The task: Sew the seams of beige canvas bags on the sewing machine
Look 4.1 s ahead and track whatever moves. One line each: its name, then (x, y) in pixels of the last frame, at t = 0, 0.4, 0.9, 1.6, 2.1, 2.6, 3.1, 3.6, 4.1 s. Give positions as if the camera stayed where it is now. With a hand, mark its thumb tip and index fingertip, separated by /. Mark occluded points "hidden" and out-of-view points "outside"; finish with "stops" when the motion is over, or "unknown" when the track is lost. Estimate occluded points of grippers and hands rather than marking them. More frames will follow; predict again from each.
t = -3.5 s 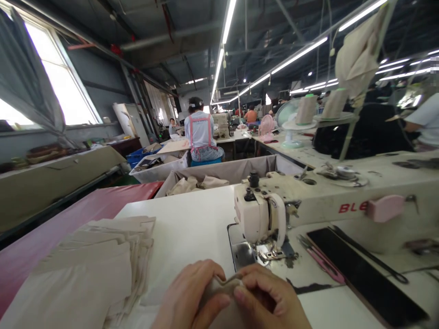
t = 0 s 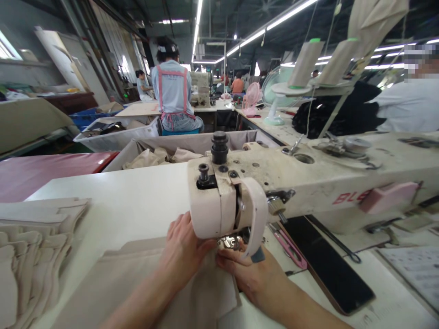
beige canvas bag: (161, 292) (148, 300) (141, 306) (140, 311) (140, 308) (144, 309) (147, 308) (144, 310) (139, 301)
right hand: (228, 267)/(216, 270) (230, 301)/(221, 291) (228, 302)/(222, 299) (227, 305)/(223, 304) (224, 306)/(221, 308) (225, 314)/outside (226, 319)/outside outside (233, 313)/(223, 318)

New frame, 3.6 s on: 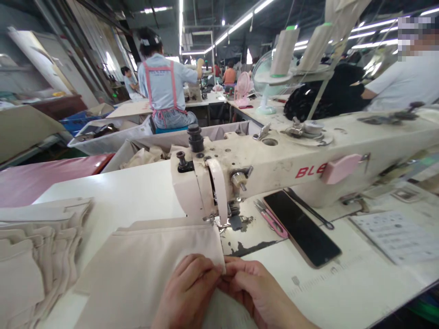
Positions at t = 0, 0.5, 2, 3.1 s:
beige canvas bag: (147, 272) (145, 269) (162, 281) (185, 280)
left hand: (215, 278)/(224, 278) (209, 264)/(212, 266) (191, 230)/(193, 224) (212, 238)/(211, 242)
right hand: (227, 290)/(218, 284) (222, 272)/(214, 278) (235, 256)/(222, 239) (212, 253)/(212, 249)

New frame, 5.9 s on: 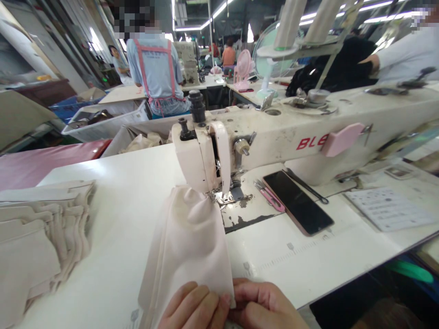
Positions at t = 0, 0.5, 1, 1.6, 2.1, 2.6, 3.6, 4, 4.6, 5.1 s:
beige canvas bag: hidden (186, 247) (185, 226) (178, 197) (174, 186) (165, 229) (162, 231) (159, 229) (158, 224) (157, 223)

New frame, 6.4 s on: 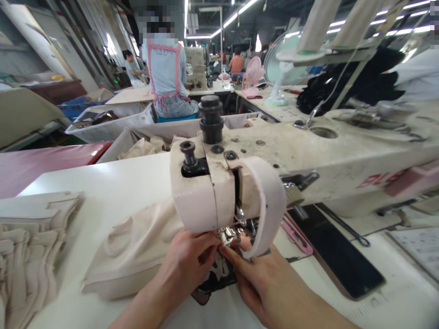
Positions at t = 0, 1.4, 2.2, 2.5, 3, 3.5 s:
beige canvas bag: (147, 247) (144, 248) (144, 252) (143, 253) (144, 250) (132, 274)
left hand: (213, 246)/(218, 254) (214, 241)/(222, 248) (211, 229)/(216, 234) (211, 228)/(215, 229) (210, 228)/(213, 224) (198, 231)/(203, 234)
right hand: (247, 277)/(220, 252) (253, 263)/(226, 248) (259, 255)/(251, 264) (262, 248)/(263, 261) (263, 254)/(259, 264) (265, 252)/(260, 265)

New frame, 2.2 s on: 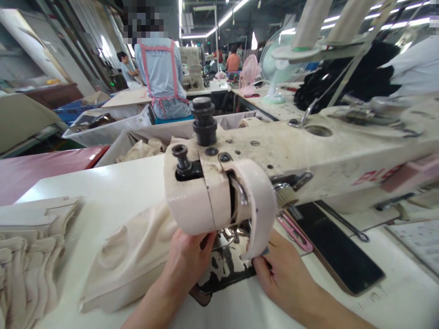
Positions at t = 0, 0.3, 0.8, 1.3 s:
beige canvas bag: (144, 256) (143, 257) (144, 254) (133, 278)
left hand: (211, 230)/(216, 235) (210, 229)/(215, 230) (209, 229)/(213, 225) (197, 233)/(203, 236)
right hand: (259, 255)/(251, 264) (262, 247)/(263, 261) (263, 254)/(259, 264) (266, 252)/(260, 265)

